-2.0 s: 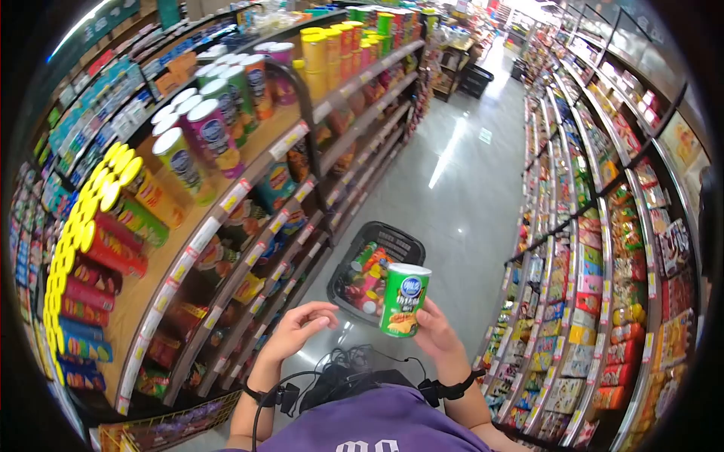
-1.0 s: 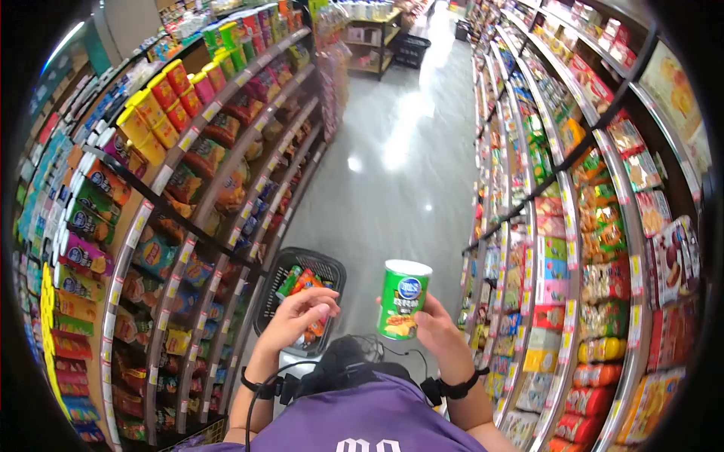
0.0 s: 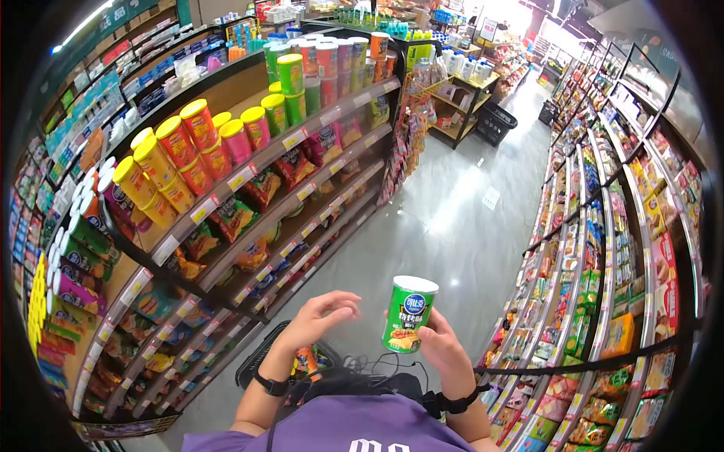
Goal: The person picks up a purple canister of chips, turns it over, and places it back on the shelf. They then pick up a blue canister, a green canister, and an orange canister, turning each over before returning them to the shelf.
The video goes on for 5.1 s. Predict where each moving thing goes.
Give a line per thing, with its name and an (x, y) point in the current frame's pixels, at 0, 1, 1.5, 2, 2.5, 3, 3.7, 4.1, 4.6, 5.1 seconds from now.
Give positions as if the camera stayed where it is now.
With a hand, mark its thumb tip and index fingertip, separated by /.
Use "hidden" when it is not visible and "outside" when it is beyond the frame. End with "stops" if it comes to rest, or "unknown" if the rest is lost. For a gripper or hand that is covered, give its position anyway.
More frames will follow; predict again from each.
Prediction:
short green chip canister: (408, 314) (419, 192) (400, 166) (367, 138) (347, 133) (346, 118) (345, 116) (345, 105) (339, 66) (310, 45)
left hand: (352, 313)/(360, 302) (410, 171)/(406, 163) (392, 145)/(388, 141) (356, 122)/(354, 118) (333, 118)/(331, 116) (336, 101)/(331, 101) (336, 95)/(329, 99) (347, 98)/(324, 92) (331, 95)/(315, 87) (319, 106)/(321, 108)
right hand: (421, 328)/(405, 299) (439, 180)/(407, 184) (416, 152)/(392, 156) (377, 130)/(358, 134) (357, 123)/(337, 130) (359, 108)/(336, 113) (357, 103)/(336, 109) (360, 90)/(343, 82) (352, 63)/(339, 53) (320, 45)/(298, 33)

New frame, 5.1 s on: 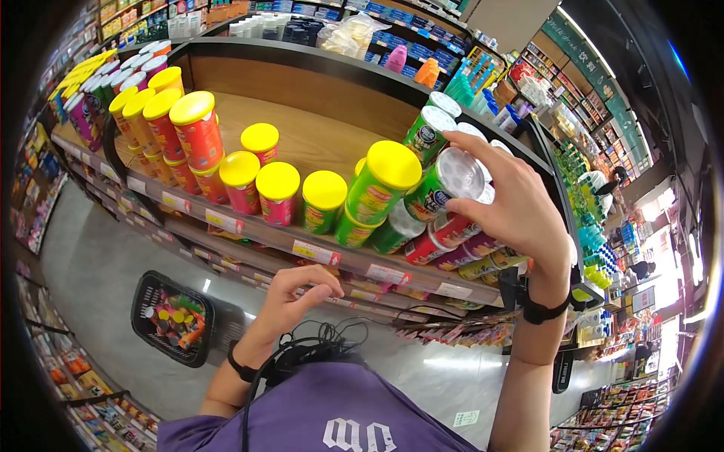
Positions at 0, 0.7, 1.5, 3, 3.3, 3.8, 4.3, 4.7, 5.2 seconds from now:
short green chip canister: (443, 185) (429, 157) stops
tall green chip canister: (187, 303) (187, 303) (187, 303) (187, 303) (187, 303) (187, 303) (186, 306) (190, 317) (174, 313)
left hand: (330, 291)/(336, 292) (311, 293)/(314, 304) (253, 294)/(256, 303) outside/(229, 451) outside (181, 433)/(186, 433) (179, 420)/(183, 421) (174, 416)/(177, 417) (157, 409)/(159, 408)
right hand: (461, 205)/(455, 137) (438, 166)/(438, 127) (362, 328)/(374, 299) (216, 343)/(217, 341) (207, 323)/(210, 323) (171, 301)/(172, 298) (179, 307)/(176, 301) (188, 318)/(182, 314) (172, 309)/(164, 294)

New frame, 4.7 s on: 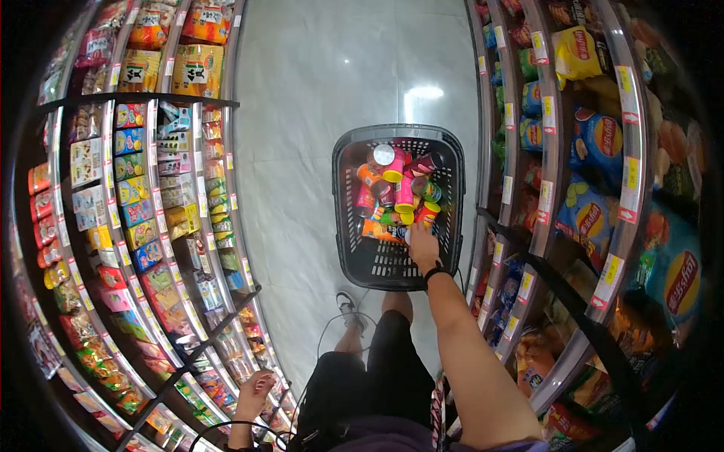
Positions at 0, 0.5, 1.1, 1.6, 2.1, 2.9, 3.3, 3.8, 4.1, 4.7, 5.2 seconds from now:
tall green chip canister: (415, 234) (425, 295) outside outside outside outside outside outside stops
left hand: (271, 382)/(271, 376) (260, 375)/(260, 365) outside/(294, 451) outside outside outside outside outside outside outside outside
right hand: (414, 247)/(416, 229) (436, 318)/(456, 293) outside outside outside outside outside outside outside stops

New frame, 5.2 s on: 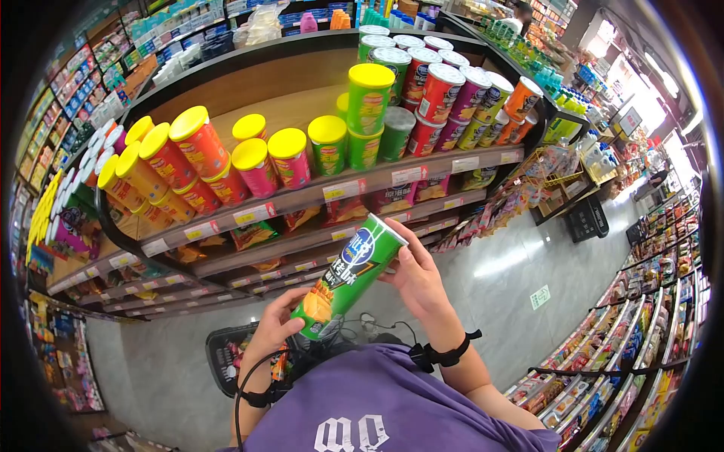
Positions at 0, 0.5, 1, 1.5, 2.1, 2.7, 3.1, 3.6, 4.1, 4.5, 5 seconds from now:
tall green chip canister: (347, 278) (327, 281) (216, 294) (157, 331) (164, 331) (171, 318) (171, 317) (174, 313) (212, 284) (201, 278) (202, 283)
left hand: (305, 323)/(312, 289) (294, 330)/(297, 295) (200, 343)/(237, 321) (173, 370)/(186, 334) (180, 374)/(191, 339) (184, 364)/(202, 328) (181, 360)/(201, 325) (192, 362)/(207, 326) (228, 357)/(210, 304) (224, 347)/(205, 299) (224, 350)/(204, 303)
right hand: (401, 247)/(389, 221) (376, 245)/(364, 218) (318, 288)/(285, 254) (313, 294)/(278, 272) (325, 298)/(290, 273) (342, 297)/(308, 272) (343, 300)/(309, 274) stops

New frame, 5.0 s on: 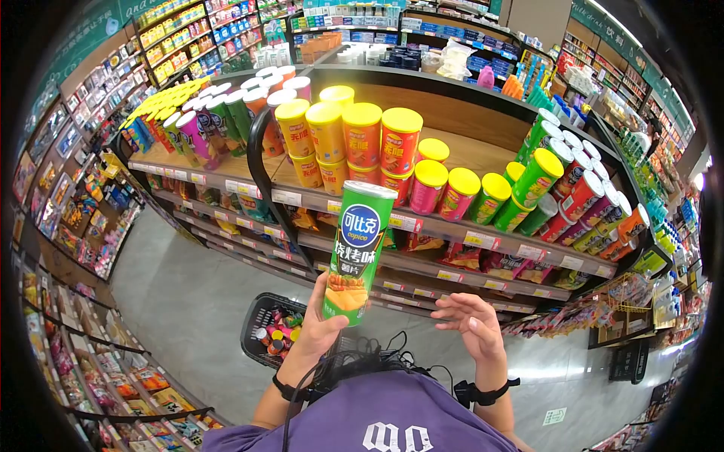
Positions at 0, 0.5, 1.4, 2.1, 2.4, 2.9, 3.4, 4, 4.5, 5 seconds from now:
tall green chip canister: (358, 254) (357, 249) (412, 295) (391, 313) (387, 329) (335, 379) (239, 441) outside (159, 430) (131, 383)
left hand: (347, 318)/(341, 271) (355, 316)/(342, 266) (366, 320)/(381, 298) (349, 345)/(333, 304) (362, 373)/(335, 341) (321, 418)/(291, 402) outside/(211, 446) outside outside/(157, 440) (124, 393)/(132, 389)

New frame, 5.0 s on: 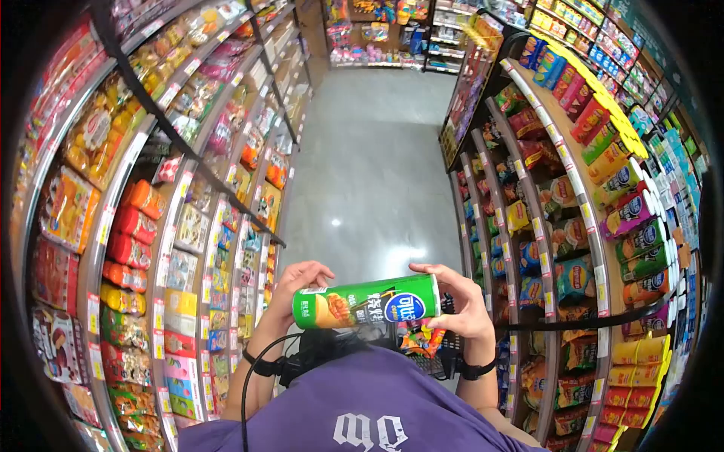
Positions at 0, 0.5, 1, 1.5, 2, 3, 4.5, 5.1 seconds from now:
tall green chip canister: (365, 303) (462, 229) (496, 177) (623, 201) (648, 243) (644, 253) hidden hidden
left hand: (313, 270)/(328, 274) (413, 227)/(421, 209) (449, 170)/(469, 158) (425, 120)/(431, 122) (442, 129)/(446, 133) (449, 154)/(453, 156) (457, 208)/(454, 212) (442, 235)/(435, 234)
right hand: (424, 326)/(424, 269) (495, 258)/(507, 226) (528, 200)/(538, 197) (633, 205)/(646, 207) (662, 237)/(670, 242) (659, 242)/(665, 248) (438, 352)/(438, 354) (421, 337)/(418, 345)

